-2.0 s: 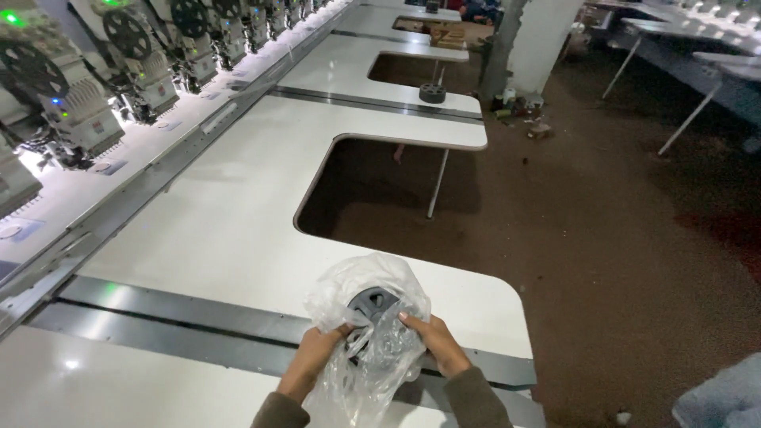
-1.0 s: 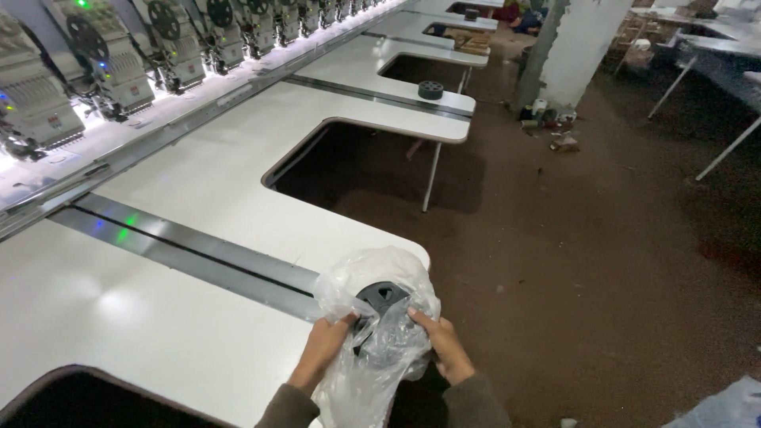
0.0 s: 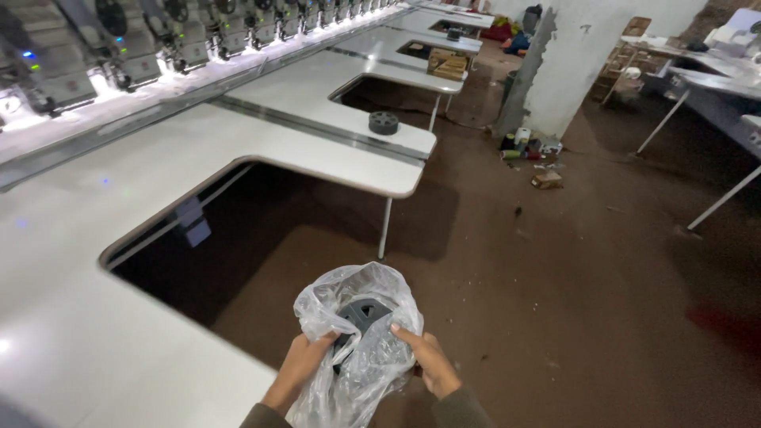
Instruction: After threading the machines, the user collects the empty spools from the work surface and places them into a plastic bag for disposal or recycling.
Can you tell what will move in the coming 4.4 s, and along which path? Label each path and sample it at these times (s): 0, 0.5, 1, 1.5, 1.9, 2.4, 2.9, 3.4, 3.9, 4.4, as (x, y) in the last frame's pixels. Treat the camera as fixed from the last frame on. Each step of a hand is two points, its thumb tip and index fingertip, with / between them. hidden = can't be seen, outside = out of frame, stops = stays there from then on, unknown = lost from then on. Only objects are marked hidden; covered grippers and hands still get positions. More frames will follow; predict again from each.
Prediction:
clear plastic bag with spools: (357, 339) (361, 220) (367, 182) (344, 162) (328, 144) (328, 145) (322, 124) (321, 145) stops
left hand: (336, 329)/(338, 327) (348, 200)/(349, 206) (354, 168)/(351, 175) (333, 147)/(332, 159) (317, 130)/(316, 141) (315, 140)/(316, 147) (301, 114)/(292, 99) (307, 145)/(299, 141) (322, 152)/(316, 160) (321, 136)/(313, 148)
right hand: (390, 325)/(391, 326) (389, 201)/(382, 213) (386, 162)/(381, 176) (360, 147)/(358, 155) (342, 129)/(351, 141) (345, 136)/(347, 142) (348, 109)/(355, 102) (339, 139)/(344, 143) (339, 128)/(357, 132) (347, 140)/(351, 144)

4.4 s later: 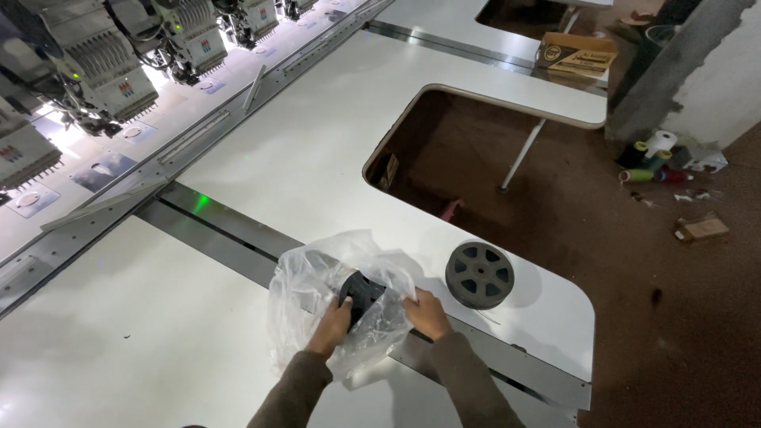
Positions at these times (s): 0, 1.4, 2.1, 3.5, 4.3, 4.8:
stack of black spools: (479, 276) (479, 276) (476, 274) (443, 344) (447, 354) (438, 355)
left hand: (351, 292)/(339, 294) (352, 284)/(346, 290) (451, 270)/(429, 270) (423, 341)/(415, 332) (417, 332)/(413, 335) (360, 335)/(371, 337)
right hand: (403, 296)/(408, 287) (374, 306)/(373, 309) (498, 270)/(519, 272) (464, 338)/(468, 334) (472, 330)/(472, 327) (453, 347)/(470, 340)

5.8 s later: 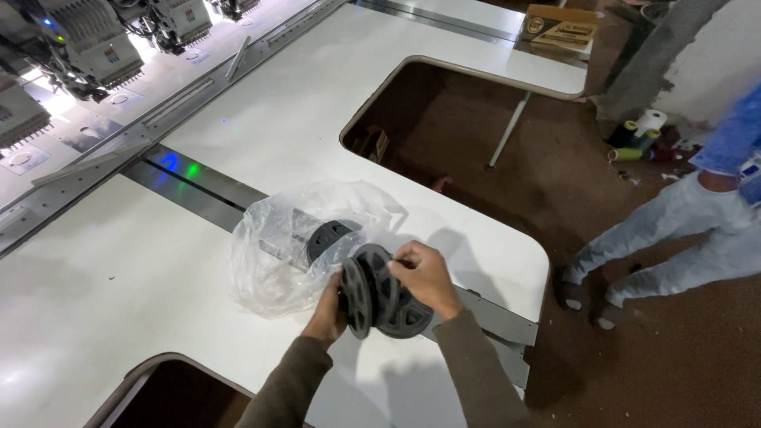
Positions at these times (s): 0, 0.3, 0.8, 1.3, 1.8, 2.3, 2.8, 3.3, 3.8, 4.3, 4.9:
stack of black spools: (375, 292) (351, 297) (334, 297) (333, 296) (346, 290) (327, 295) (324, 301) (343, 294) (344, 304) stops
left hand: (349, 254)/(365, 269) (340, 271)/(360, 281) (333, 281)/(348, 290) (333, 270)/(351, 280) (331, 257)/(350, 272) (319, 263)/(340, 277) (308, 270)/(330, 283) (320, 263)/(329, 276) (322, 264)/(340, 279) (328, 266)/(355, 282) (327, 267)/(353, 285)
right hand: (392, 262)/(396, 259) (379, 262)/(381, 261) (408, 286)/(432, 289) (409, 260)/(420, 263) (355, 265)/(356, 265) (375, 314)/(389, 277) (372, 282)/(380, 279) (361, 260)/(358, 248) (353, 269)/(362, 262) (398, 299)/(421, 272) (404, 298)/(432, 277)

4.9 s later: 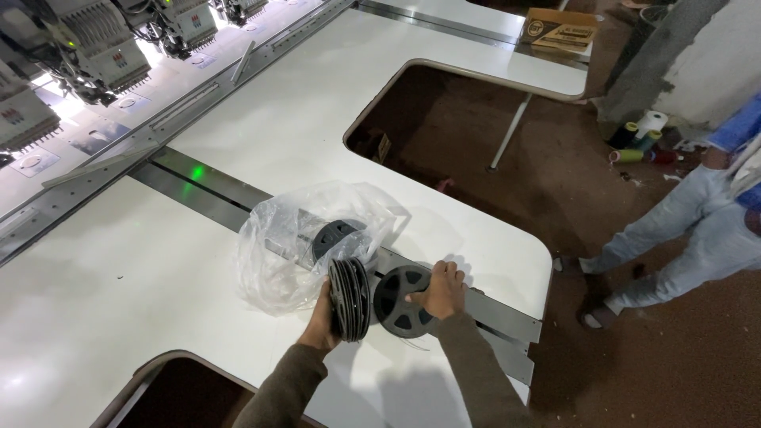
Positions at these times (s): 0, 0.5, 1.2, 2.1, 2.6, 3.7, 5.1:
stack of black spools: (350, 300) (350, 300) (352, 297) (347, 297) (359, 296) (347, 299) (370, 301)
left hand: (331, 266)/(357, 284) (332, 261)/(353, 277) (335, 257)/(362, 271) (326, 266)/(350, 281) (327, 267)/(342, 279) (314, 282)/(343, 283) (365, 298)/(343, 280)
right hand: (407, 297)/(435, 277) (404, 274)/(411, 261) (385, 259)/(377, 266) (406, 299)/(418, 269) (391, 260)/(391, 256) (407, 309)/(423, 272) (369, 314)/(387, 274)

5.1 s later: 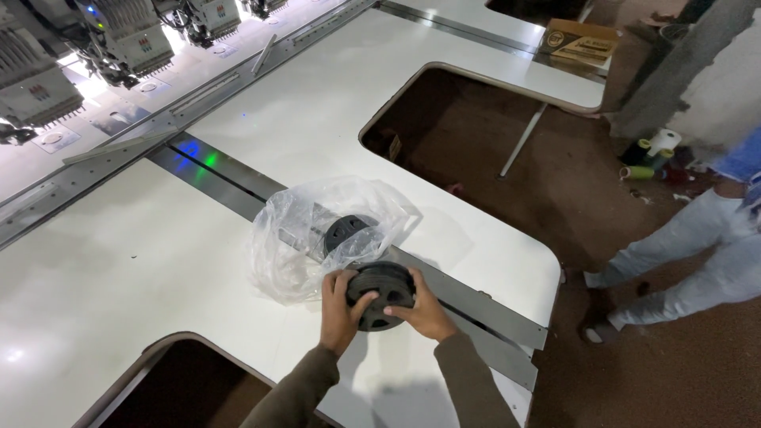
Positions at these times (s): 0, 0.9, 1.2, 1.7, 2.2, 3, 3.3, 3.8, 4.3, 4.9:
clear plastic bag with spools: (329, 237) (329, 237) (329, 237) (329, 237) (329, 237) (329, 237) (329, 237) (324, 249) (327, 254) (331, 253)
stack of black spools: (380, 296) (379, 300) (380, 297) (361, 257) (319, 230) (281, 244) (292, 255) (301, 251) (294, 252) (290, 250)
left hand: (376, 293)/(355, 273) (374, 317)/(353, 279) (373, 317)/(353, 277) (363, 252)/(343, 235) (313, 209)/(303, 221) (279, 221)/(274, 243) (291, 237)/(280, 254) (286, 245)/(262, 243) (256, 270)/(256, 264) (256, 270)/(259, 272)
right hand: (380, 308)/(399, 270) (385, 317)/(397, 284) (385, 314)/(399, 284) (360, 261)/(380, 247) (339, 189)/(348, 221) (284, 230)/(311, 234) (303, 235)/(323, 242) (332, 237)/(345, 232) (323, 253)/(328, 238) (267, 261)/(260, 253)

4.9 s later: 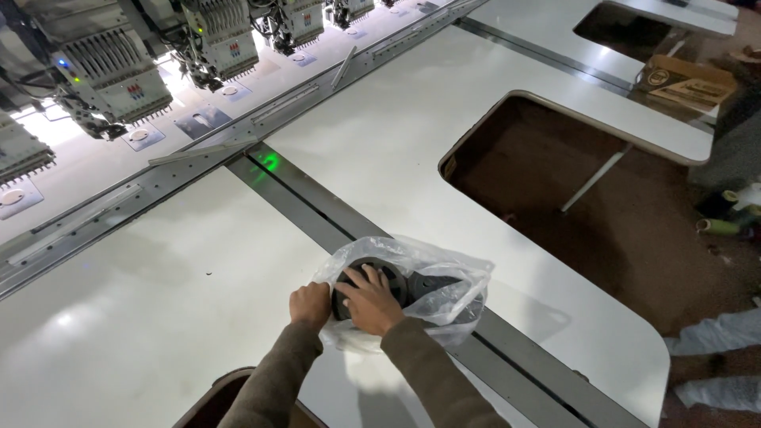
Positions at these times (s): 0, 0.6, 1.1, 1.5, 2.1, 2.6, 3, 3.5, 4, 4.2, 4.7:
left hand: (321, 297)/(323, 299) (328, 290)/(331, 285) (326, 285)/(331, 280) (331, 273)/(332, 261) (331, 259)/(332, 262) (320, 249)/(320, 251) (324, 259)/(327, 245) (330, 278)/(340, 259) (311, 279)/(319, 279) (324, 287)/(337, 281) (326, 289)/(329, 291)
right hand: (345, 299)/(336, 287) (341, 315)/(338, 291) (339, 316)/(339, 289) (340, 319)/(340, 291) (339, 316)/(338, 287) (339, 321)/(336, 294) (338, 322)/(334, 290) (340, 327)/(333, 290) (343, 324)/(336, 285) (343, 324)/(344, 277) (348, 326)/(352, 276)

